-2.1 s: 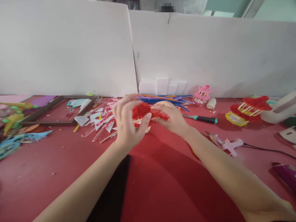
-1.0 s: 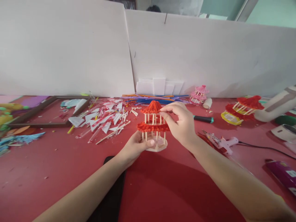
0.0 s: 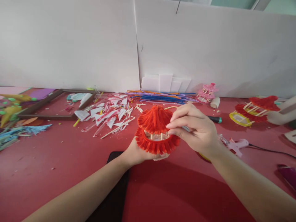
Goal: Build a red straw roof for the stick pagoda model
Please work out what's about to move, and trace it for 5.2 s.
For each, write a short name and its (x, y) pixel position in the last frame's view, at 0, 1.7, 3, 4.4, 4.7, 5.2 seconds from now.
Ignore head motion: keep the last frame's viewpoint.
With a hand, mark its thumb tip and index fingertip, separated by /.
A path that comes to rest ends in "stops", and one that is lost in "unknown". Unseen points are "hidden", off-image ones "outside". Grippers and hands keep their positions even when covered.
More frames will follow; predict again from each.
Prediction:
stick pagoda model with two red roofs and a cream base: (157, 133) (160, 137) (159, 139) (162, 144) (162, 123) (152, 131)
left hand: (170, 153)/(165, 142) (164, 156)/(164, 144) (157, 158)/(163, 144) (152, 157)/(166, 151) (153, 134)/(156, 128) (137, 123)/(139, 119)
right hand: (168, 129)/(167, 130) (171, 125)/(172, 127) (173, 121)/(174, 120) (177, 117)/(178, 122) (174, 116)/(175, 117) (161, 143)/(160, 134)

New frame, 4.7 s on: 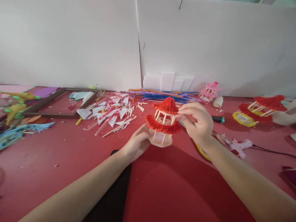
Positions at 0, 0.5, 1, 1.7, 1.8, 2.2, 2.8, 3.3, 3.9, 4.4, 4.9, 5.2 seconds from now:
stick pagoda model with two red roofs and a cream base: (164, 123) (153, 130) (154, 130) (156, 130) (156, 130) (156, 130) (158, 129) (159, 127) (164, 69) (169, 81) (170, 79) (172, 80)
left hand: (154, 134)/(158, 127) (138, 122)/(140, 118) (136, 126)/(138, 118) (156, 135)/(153, 128) (155, 135)/(152, 127) (154, 134)/(149, 122) (159, 138)/(148, 117) (163, 141)/(146, 120) (165, 95)/(153, 86) (165, 101)/(160, 95) (167, 101)/(163, 92) (169, 104)/(164, 90)
right hand: (176, 116)/(177, 116) (163, 143)/(162, 133) (168, 132)/(168, 132) (165, 137)/(165, 136) (165, 138)/(165, 135) (165, 137)/(166, 135) (168, 148)/(172, 142) (171, 136)/(168, 132) (180, 85)/(181, 80) (176, 91)/(175, 92) (175, 95)/(174, 87) (177, 95)/(176, 94)

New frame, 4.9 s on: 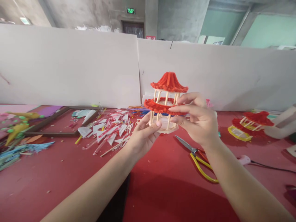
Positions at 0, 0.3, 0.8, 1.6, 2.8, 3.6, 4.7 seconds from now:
stick pagoda model with two red roofs and a cream base: (166, 103) (167, 104) (167, 103) (169, 101) (169, 104) (167, 104) (174, 103)
left hand: (164, 122)/(161, 113) (166, 124)/(161, 111) (168, 125)/(161, 110) (168, 123)/(161, 110) (164, 125)/(171, 117) (169, 133)/(167, 115) (161, 132)/(167, 112)
right hand: (170, 117)/(169, 111) (172, 117)/(171, 116) (171, 117)/(172, 115) (174, 116)/(175, 111) (179, 113)/(179, 117) (180, 117)/(181, 118) (183, 117)/(185, 119)

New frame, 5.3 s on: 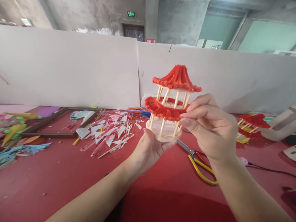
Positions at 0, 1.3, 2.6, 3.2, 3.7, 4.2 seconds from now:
left hand: (150, 127)/(171, 117) (156, 132)/(169, 120) (157, 133)/(173, 127) (151, 126)/(164, 113) (157, 128)/(163, 110) (156, 125)/(161, 108)
right hand: (179, 119)/(181, 120) (179, 121)/(184, 112) (180, 118)/(179, 118) (178, 118)/(181, 111) (176, 117)/(179, 111) (183, 113)/(181, 111)

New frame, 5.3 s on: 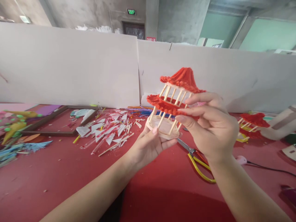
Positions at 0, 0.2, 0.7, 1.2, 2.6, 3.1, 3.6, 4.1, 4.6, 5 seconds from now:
stick pagoda model with two red roofs and a cream base: (173, 104) (169, 100) (170, 102) (169, 101) (170, 106) (171, 105) (170, 103) (168, 103) (165, 103) (168, 107)
left hand: (160, 126)/(168, 115) (153, 119)/(172, 119) (161, 129)/(165, 117) (161, 130)/(168, 118) (158, 128)/(175, 124) (153, 126)/(176, 125) (153, 126)/(174, 122) (156, 126)/(172, 120) (144, 118)/(168, 125) (147, 122)/(171, 128)
right hand: (177, 116)/(181, 114) (180, 113)/(185, 107) (179, 113)/(178, 115) (179, 115)/(178, 114) (182, 110)/(181, 114) (182, 109)/(184, 117) (177, 115)/(176, 118) (180, 117)/(176, 116) (177, 118)/(176, 110) (175, 116)/(173, 114)

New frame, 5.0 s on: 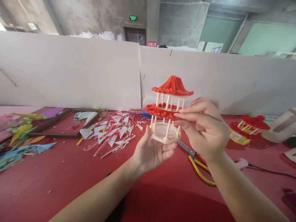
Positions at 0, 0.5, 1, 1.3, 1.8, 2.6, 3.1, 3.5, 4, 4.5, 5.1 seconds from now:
left hand: (149, 124)/(172, 130) (147, 124)/(169, 128) (149, 125)/(171, 128) (150, 126)/(173, 129) (150, 127)/(173, 131) (146, 125)/(174, 130) (161, 138)/(175, 131) (157, 130)/(173, 128) stops
right hand: (176, 119)/(174, 116) (175, 122)/(176, 115) (178, 117)/(179, 123) (174, 122)/(174, 118) (173, 123)/(174, 119) (174, 127)/(177, 116) (178, 121)/(180, 121) (175, 123)/(177, 109) (181, 116)/(181, 122) (178, 119)/(179, 121) (176, 118)/(177, 115)

